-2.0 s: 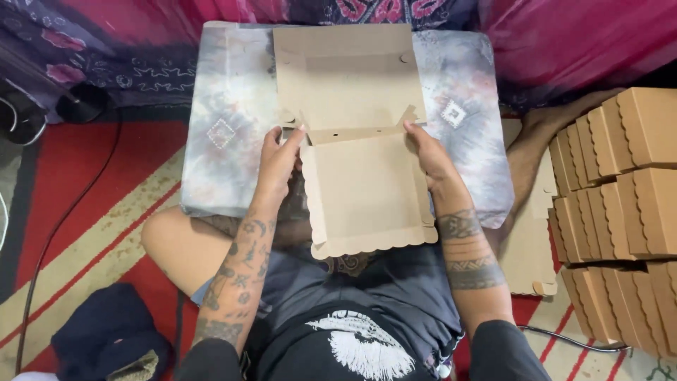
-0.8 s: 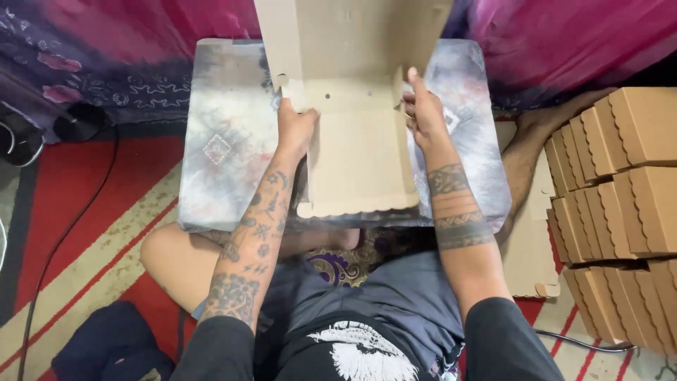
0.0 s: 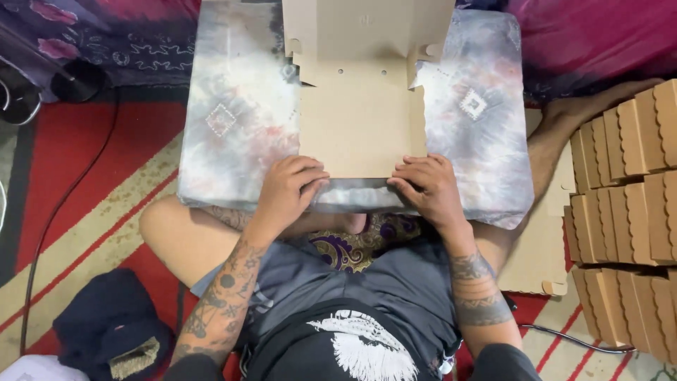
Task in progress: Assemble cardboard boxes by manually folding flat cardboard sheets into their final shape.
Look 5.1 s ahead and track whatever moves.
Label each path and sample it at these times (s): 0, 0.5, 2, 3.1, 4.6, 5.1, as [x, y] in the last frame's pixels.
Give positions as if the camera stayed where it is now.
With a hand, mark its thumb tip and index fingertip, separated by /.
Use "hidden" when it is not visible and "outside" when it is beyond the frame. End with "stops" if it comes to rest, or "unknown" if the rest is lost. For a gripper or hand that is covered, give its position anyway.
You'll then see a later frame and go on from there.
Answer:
flat die-cut cardboard box blank: [362, 80] [360, 85] [359, 80] [361, 80] [362, 79] [381, 167]
left hand: [323, 181]/[326, 179] [370, 204]/[368, 168] [370, 226]/[362, 169] [356, 181]/[358, 162] [313, 200]/[315, 184] [291, 275]/[322, 185]
right hand: [391, 182]/[392, 174] [364, 186]/[379, 155] [366, 193]/[381, 169] [379, 173]/[383, 169] [437, 174]/[414, 161] [484, 196]/[481, 195]

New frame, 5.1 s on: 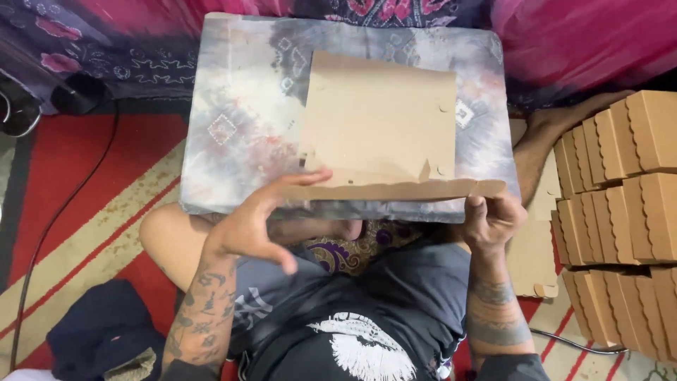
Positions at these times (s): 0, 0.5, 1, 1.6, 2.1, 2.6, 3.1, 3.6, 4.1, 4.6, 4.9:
flat die-cut cardboard box blank: [379, 169] [375, 180] [377, 142] [375, 139] [374, 137] [374, 136] [378, 135] stops
left hand: [294, 272]/[323, 185] [311, 207]/[324, 202] [384, 180]/[382, 192] [339, 143]/[349, 171] [329, 138]/[339, 168] [337, 144]/[341, 171] [349, 201]/[308, 159] [348, 201]/[321, 167] [348, 189]/[312, 162] [368, 202]/[345, 162] [350, 197]/[311, 154]
right hand: [477, 197]/[473, 197] [426, 218]/[423, 200] [413, 187]/[423, 186] [397, 157]/[396, 184] [386, 156]/[382, 181] [391, 158]/[387, 183] [404, 188]/[439, 175] [392, 193]/[441, 168] [394, 177]/[437, 162] [411, 172]/[427, 158] [388, 184]/[436, 157]

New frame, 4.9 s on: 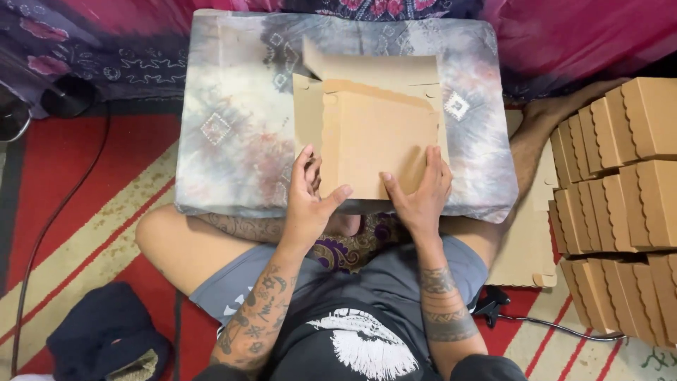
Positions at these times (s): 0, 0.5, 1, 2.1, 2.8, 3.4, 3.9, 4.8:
flat die-cut cardboard box blank: [374, 129] [373, 196] [341, 133] [334, 134] [336, 124] [337, 126] [340, 123] [350, 126]
left hand: [345, 190]/[305, 148] [320, 246]/[344, 248] [306, 147]/[288, 129] [293, 144]/[307, 174] [294, 124]/[303, 157] [249, 132]/[289, 143] [259, 132]/[301, 142] [286, 133]/[294, 147]
right hand: [383, 176]/[430, 148] [500, 227]/[473, 212] [348, 144]/[340, 147] [409, 142]/[405, 168] [332, 154]/[340, 183] [358, 153]/[366, 180] [370, 146]/[380, 171] [414, 140]/[423, 163]

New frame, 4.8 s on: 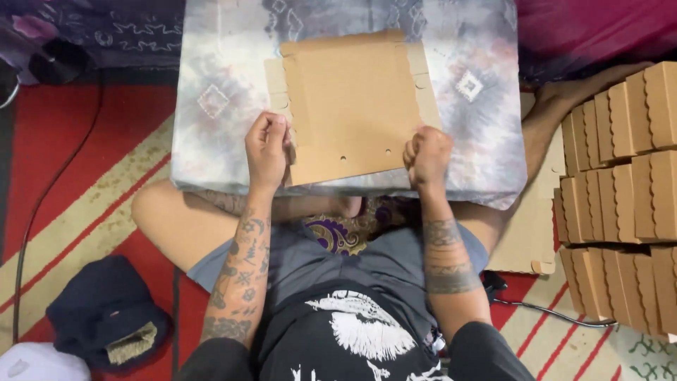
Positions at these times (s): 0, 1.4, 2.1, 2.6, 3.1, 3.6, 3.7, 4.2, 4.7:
flat die-cut cardboard box blank: [351, 108] [399, 113] [323, 69] stops
left hand: [283, 115]/[291, 130] [313, 161]/[310, 150] [333, 146]/[321, 115] [345, 154]/[323, 116] [351, 166]/[323, 117] [345, 166]/[321, 119] [346, 170]/[319, 118] [344, 172]/[341, 139] [341, 186]/[342, 140]
right hand: [419, 126]/[427, 150] [491, 85]/[561, 57] [352, 152]/[363, 131] [354, 148]/[359, 164] [397, 133]/[402, 149] [345, 157]/[354, 132] [362, 146]/[383, 122] [362, 152]/[397, 124] [385, 157]/[388, 147]

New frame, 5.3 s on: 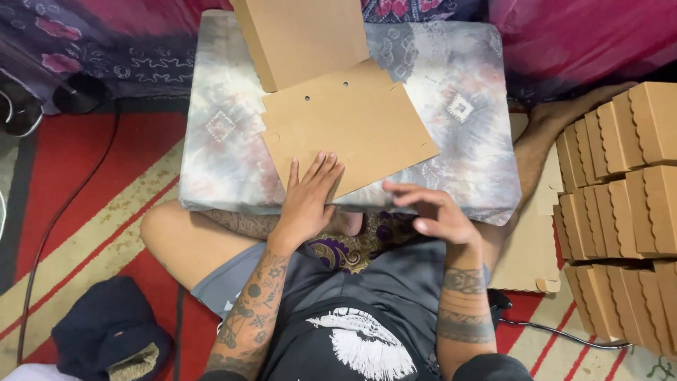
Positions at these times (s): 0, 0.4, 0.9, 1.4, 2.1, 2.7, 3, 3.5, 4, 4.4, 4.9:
flat die-cut cardboard box blank: [328, 97] [332, 100] [438, 53] [352, 139] [318, 133] [316, 137] [314, 139] [315, 139] [319, 131] stops
left hand: [334, 208]/[342, 166] [329, 199]/[347, 185] [289, 189]/[257, 166] [287, 176]/[248, 164] [386, 166]/[382, 137] [380, 143]/[363, 114] [379, 144]/[363, 115] [364, 140]/[347, 111] [394, 206]/[389, 169] [395, 195]/[397, 167] [391, 206]/[387, 174]
right hand: [414, 224]/[395, 200] [354, 204]/[350, 184] [538, 136]/[521, 136] [438, 139]/[437, 138] [400, 149]/[407, 128] [394, 154]/[413, 128] [394, 179]/[418, 122] [453, 192]/[439, 175] [429, 208]/[432, 194] [427, 181]/[461, 166] [389, 202]/[408, 173]

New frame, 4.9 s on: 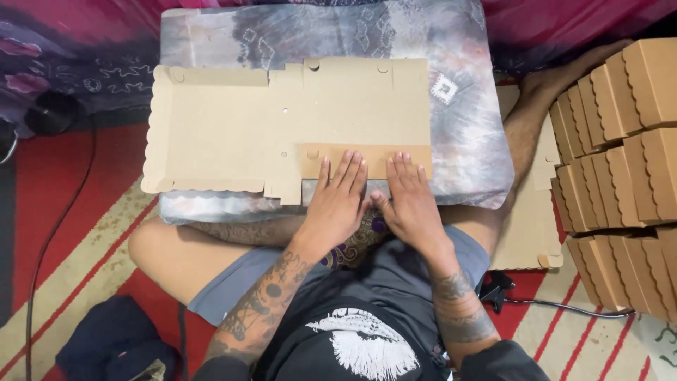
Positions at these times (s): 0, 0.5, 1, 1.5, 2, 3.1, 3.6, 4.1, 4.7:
flat die-cut cardboard box blank: [288, 129] [294, 126] [294, 125] [294, 117] [292, 118] [292, 119] [295, 120] [338, 120] [343, 115]
left hand: [372, 198]/[366, 166] [356, 210]/[362, 171] [356, 214]/[354, 168] [295, 183]/[295, 150] [321, 174]/[301, 163] [370, 199]/[348, 150] [332, 207]/[334, 176] [321, 178]/[313, 174] [344, 189]/[320, 162]
right hand: [370, 195]/[389, 162] [355, 197]/[371, 161] [360, 178]/[367, 142] [327, 200]/[333, 164] [325, 197]/[348, 148] [383, 189]/[409, 152] [337, 205]/[337, 170] [349, 208]/[374, 172] [357, 177]/[361, 149]

